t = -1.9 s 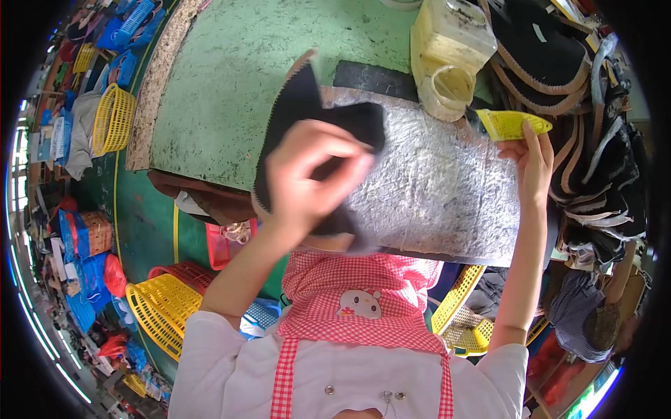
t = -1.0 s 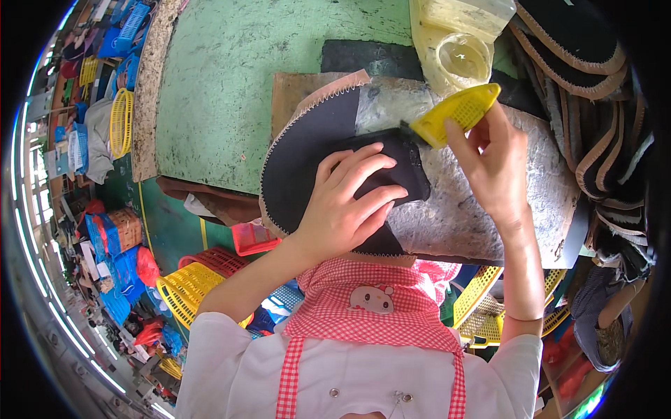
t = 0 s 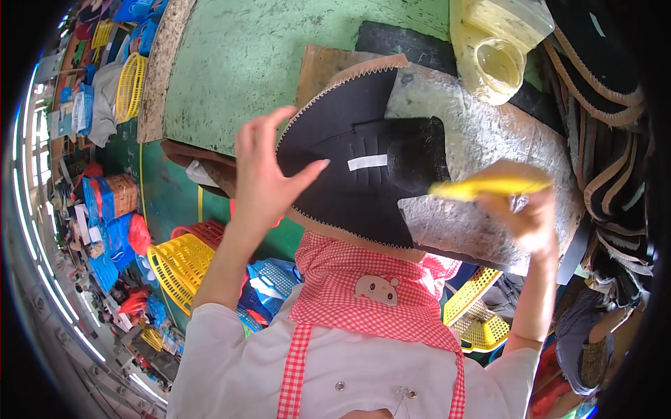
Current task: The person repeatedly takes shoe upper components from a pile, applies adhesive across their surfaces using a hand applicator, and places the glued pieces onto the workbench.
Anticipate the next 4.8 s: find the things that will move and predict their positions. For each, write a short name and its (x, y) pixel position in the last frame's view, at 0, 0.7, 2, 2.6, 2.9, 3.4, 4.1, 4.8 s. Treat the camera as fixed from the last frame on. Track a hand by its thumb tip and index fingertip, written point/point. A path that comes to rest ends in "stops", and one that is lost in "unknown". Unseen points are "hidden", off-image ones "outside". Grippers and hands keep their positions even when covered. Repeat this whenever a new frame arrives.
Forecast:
yellow glue brush: (488, 188) (369, 123) (559, 84) (536, 136) (464, 133) (519, 177) stops
black shoe upper with tan trim: (356, 159) (361, 163) (360, 154) (337, 113) (343, 119) outside outside outside
left hand: (314, 156)/(295, 122) (277, 153)/(286, 157) (337, 120)/(337, 79) (316, 190)/(363, 168) (311, 196)/(368, 172) outside outside unknown
right hand: (477, 193)/(466, 178) (371, 120)/(379, 106) (567, 83)/(563, 90) (541, 146)/(539, 145) (465, 131)/(457, 111) (529, 189)/(522, 215) (598, 253)/(601, 250) (618, 261)/(630, 274)

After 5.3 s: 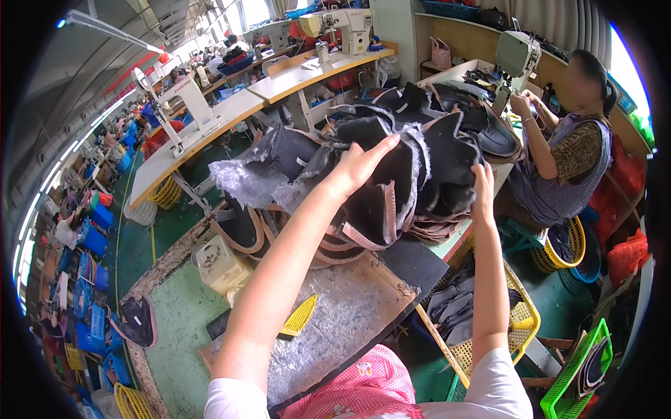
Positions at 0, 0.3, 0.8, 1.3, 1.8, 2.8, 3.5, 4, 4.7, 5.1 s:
yellow glue brush: (299, 317) (299, 317) (299, 317) (299, 317) (299, 317) (299, 317) (299, 317) (299, 317) (299, 317) (320, 308)
stack of black shoe uppers: (409, 178) (380, 181) (384, 219) (404, 217) (441, 197) (187, 309) (181, 312) (180, 290) (166, 333) (166, 333)
black shoe upper with tan trim: hidden hidden hidden hidden hidden (162, 261) (162, 261) (125, 236) (235, 394) (238, 378)
left hand: (392, 142)/(363, 146) (350, 158)/(368, 156) (354, 193)/(355, 172) (371, 203)/(370, 186) (376, 183)/(389, 147) (146, 298)/(151, 285) (167, 328)/(142, 324) (168, 301)/(140, 301) (195, 386)/(197, 367) (215, 362)/(200, 346)
right hand: (471, 166)/(468, 157) (401, 202)/(409, 172) (416, 223)/(420, 194) (422, 171)/(433, 153) (451, 157)/(458, 132) (157, 268)/(167, 252) (178, 247)/(169, 250) (130, 210)/(123, 200) (251, 354)/(250, 347) (330, 304)/(321, 294)

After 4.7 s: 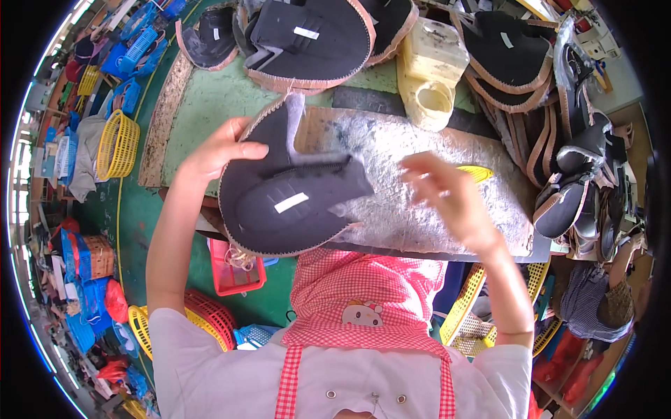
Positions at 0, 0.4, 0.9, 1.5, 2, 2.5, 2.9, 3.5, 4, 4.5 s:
yellow glue brush: (474, 174) (467, 182) (493, 108) (462, 158) (440, 140) (428, 215) (413, 174) (436, 115) (314, 153) (328, 172)
black shoe upper with tan trim: (285, 189) (308, 172) (301, 166) (326, 182) (326, 179) (326, 177) (335, 179) (340, 183) stops
left hand: (266, 153)/(283, 125) (321, 138)/(325, 104) (340, 166)/(345, 157) (368, 211)/(378, 195) (364, 205)/(378, 195) (358, 197)/(364, 188) (323, 180)/(319, 145) (268, 153)/(272, 160) (270, 157)/(277, 164) (270, 158)/(276, 164)
right hand: (421, 173)/(417, 163) (486, 192)/(493, 177) (485, 115)/(486, 111) (463, 155)/(463, 150) (439, 155)/(444, 144) (431, 208)/(428, 202) (424, 185)/(413, 175) (439, 115)/(437, 119) (334, 165)/(323, 155) (357, 181)/(333, 171)

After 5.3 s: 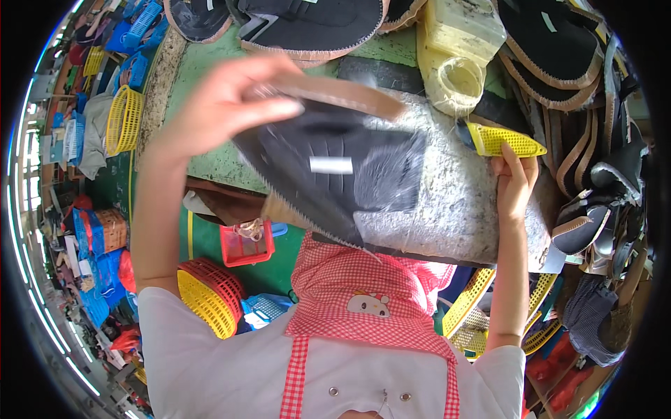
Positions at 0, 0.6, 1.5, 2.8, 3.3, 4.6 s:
yellow glue brush: (501, 140) (434, 145) (511, 131) (445, 131) (434, 166) (320, 123)
black shoe upper with tan trim: (327, 162) (323, 148) (182, 31) stops
black shoe upper with tan trim: (315, 17) (315, 17) (315, 17) (326, 157) (328, 159) (332, 171)
left hand: (285, 102)/(292, 83) (296, 210)/(322, 199) (230, 13)/outside (336, 222)/(362, 192) (337, 214)/(360, 186) (262, 158)/(267, 162)
right hand: (504, 143)/(506, 141) (437, 160)/(434, 146) (507, 130)/(508, 123) (443, 130)/(451, 127) (440, 177)/(434, 164) (325, 127)/(316, 115)

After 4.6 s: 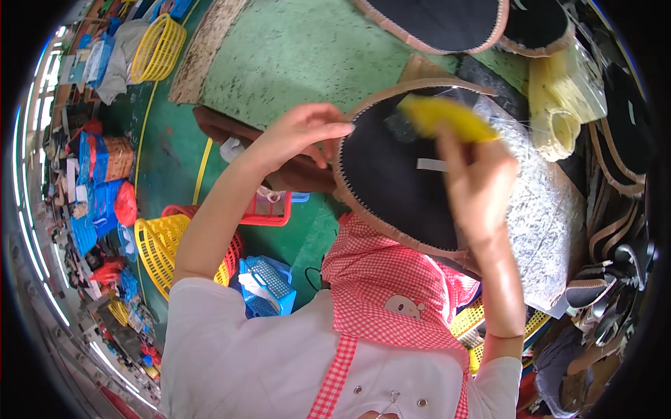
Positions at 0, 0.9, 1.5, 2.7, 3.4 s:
yellow glue brush: (446, 118) (582, 178) (547, 194) (532, 212) (582, 145)
black shoe upper with tan trim: (417, 166) (419, 164) (424, 163) outside outside
black shoe upper with tan trim: (438, 18) (438, 18) (438, 18) (438, 18) outside
left hand: (349, 127)/(347, 131) (371, 111)/(381, 91) (432, 124)/(442, 94) (246, 5)/outside outside
right hand: (450, 124)/(443, 107) (571, 181)/(572, 172) (549, 200)/(551, 195) (533, 215)/(533, 215) (579, 151)/(579, 146)

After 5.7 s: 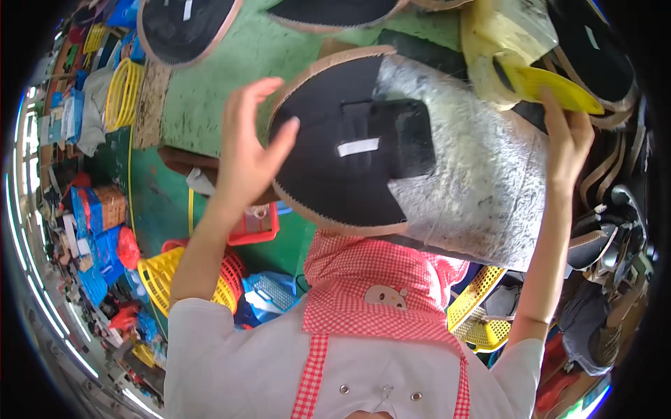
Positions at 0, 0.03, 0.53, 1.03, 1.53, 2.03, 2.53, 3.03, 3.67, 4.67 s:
yellow glue brush: (547, 88) (542, 91) (542, 77) (386, 79) (425, 201) (547, 111) (529, 141) (481, 135) (500, 168) (550, 140)
black shoe upper with tan trim: (351, 144) (350, 144) (351, 144) (358, 150) (360, 149) (351, 149) (338, 147) (353, 133) (173, 28) outside
black shoe upper with tan trim: (338, 9) (338, 9) (338, 9) (338, 9) (338, 9) (338, 9) (338, 9) (338, 9) (338, 9) (208, 115)
left hand: (310, 133)/(307, 112) (295, 130)/(286, 109) (267, 129)/(272, 125) (266, 136)/(272, 139) (270, 137)/(276, 140) (276, 103)/(290, 84) (284, 110)/(293, 91) (309, 199)/(340, 192) (139, 61)/(125, 47) (231, 62)/(247, 71)
right hand: (526, 93)/(528, 93) (523, 97)/(523, 93) (547, 91)/(549, 94) (370, 99)/(384, 102) (409, 189)/(380, 195) (533, 119)/(531, 103) (527, 145)/(528, 143) (487, 143)/(486, 130) (499, 172)/(500, 168) (556, 145)/(553, 145)

